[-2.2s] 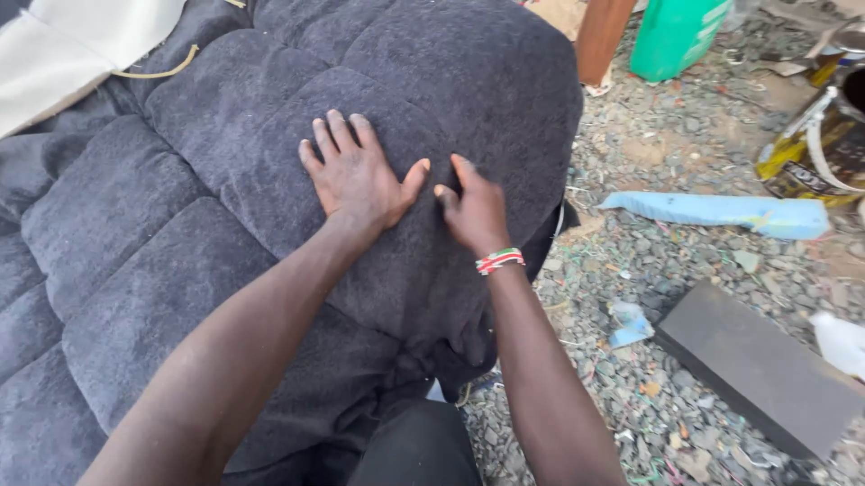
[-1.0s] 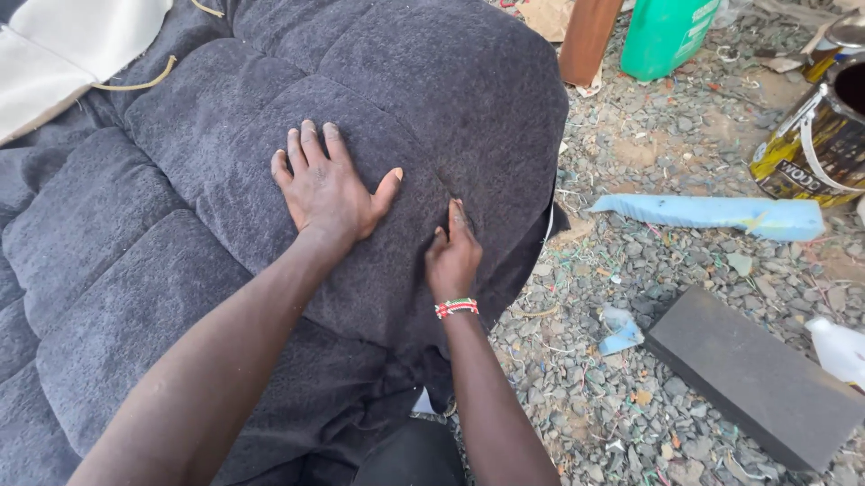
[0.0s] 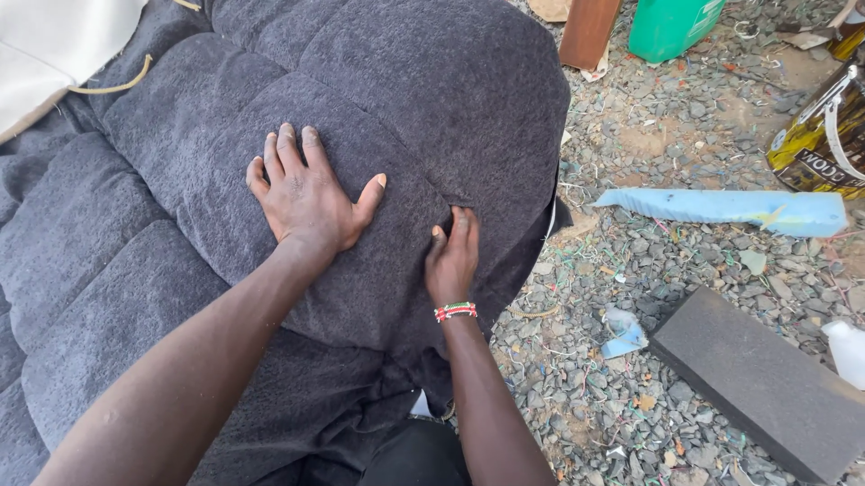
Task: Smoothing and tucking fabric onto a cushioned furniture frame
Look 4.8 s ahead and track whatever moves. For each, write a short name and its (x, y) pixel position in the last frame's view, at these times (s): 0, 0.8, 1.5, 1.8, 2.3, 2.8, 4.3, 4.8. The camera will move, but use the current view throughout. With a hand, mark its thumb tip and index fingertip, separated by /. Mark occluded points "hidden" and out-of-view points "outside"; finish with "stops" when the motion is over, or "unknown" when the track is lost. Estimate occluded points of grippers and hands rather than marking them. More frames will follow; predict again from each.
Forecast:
dark grey tufted upholstery fabric: (268, 213) (268, 218) (271, 196) (263, 206) (254, 208) (260, 217) stops
left hand: (382, 181)/(307, 132) (381, 182)/(305, 134) (387, 177)/(306, 128) (385, 180)/(305, 131) (394, 178)/(313, 128) (396, 168)/(313, 109) (406, 169)/(323, 113) (398, 161)/(313, 107)
right hand: (439, 226)/(455, 202) (472, 239)/(453, 227) (436, 239)/(429, 213) (442, 231)/(438, 205) (414, 166)/(402, 142) (471, 253)/(469, 243) (446, 267)/(454, 244) (465, 261)/(461, 254)

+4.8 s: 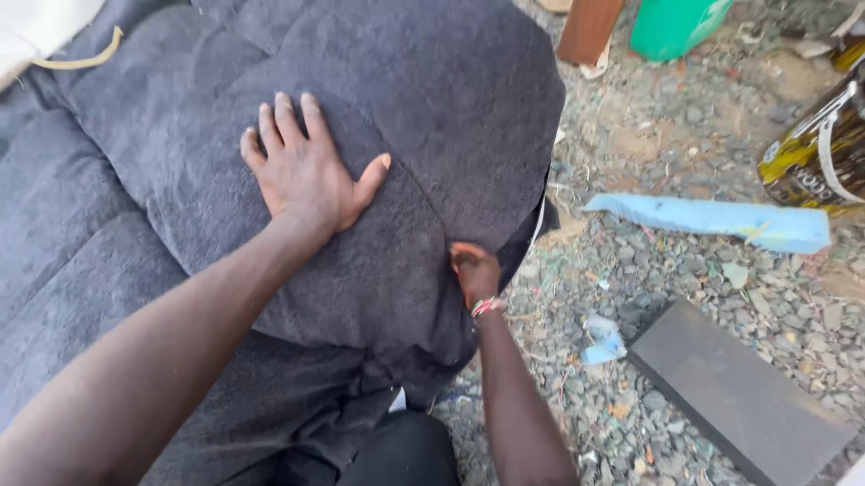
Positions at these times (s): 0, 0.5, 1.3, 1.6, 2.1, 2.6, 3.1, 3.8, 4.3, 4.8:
dark grey tufted upholstery fabric: (250, 203) (249, 199) (258, 201) (255, 208) (250, 202) (260, 209) (266, 207) (268, 206) (273, 211) (260, 200)
left hand: (389, 156)/(303, 95) (384, 151)/(299, 92) (391, 156)/(305, 94) (389, 159)/(303, 99) (383, 154)/(298, 95) (392, 162)/(310, 104) (399, 164)/(317, 103) (372, 122)/(316, 104) (394, 129)/(321, 103) (384, 112)/(306, 82)
right hand: (455, 253)/(451, 246) (433, 263)/(447, 242) (438, 264)/(451, 237) (436, 270)/(449, 232) (445, 265)/(449, 249) (435, 275)/(431, 242) (455, 267)/(457, 266) (430, 212)/(418, 185) (447, 256)/(448, 237) (455, 257)/(454, 258)

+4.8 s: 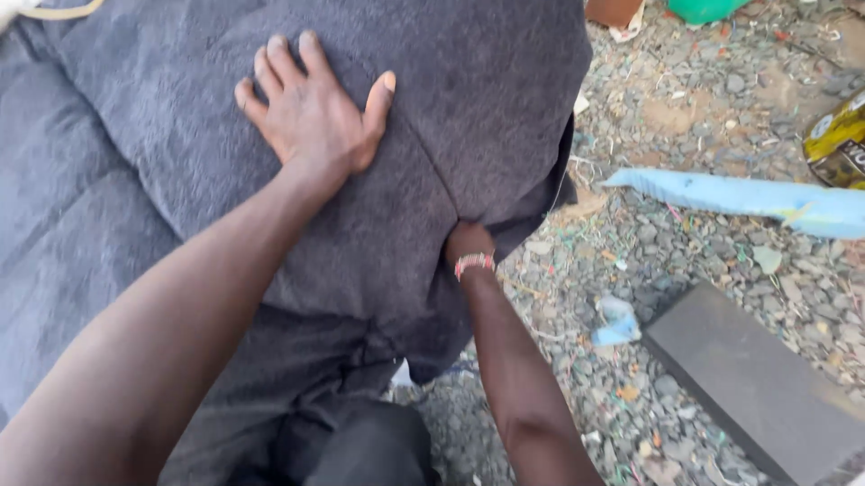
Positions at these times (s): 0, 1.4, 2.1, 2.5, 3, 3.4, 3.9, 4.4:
dark grey tufted upholstery fabric: (264, 169) (125, 176) (189, 57) (276, 30) (269, 83) (195, 164) (164, 110) (228, 104)
left hand: (388, 73)/(305, 38) (287, 74)/(240, 22) (287, 99)/(249, 39) (384, 51)/(312, 6) outside outside outside (428, 25)/(409, 48)

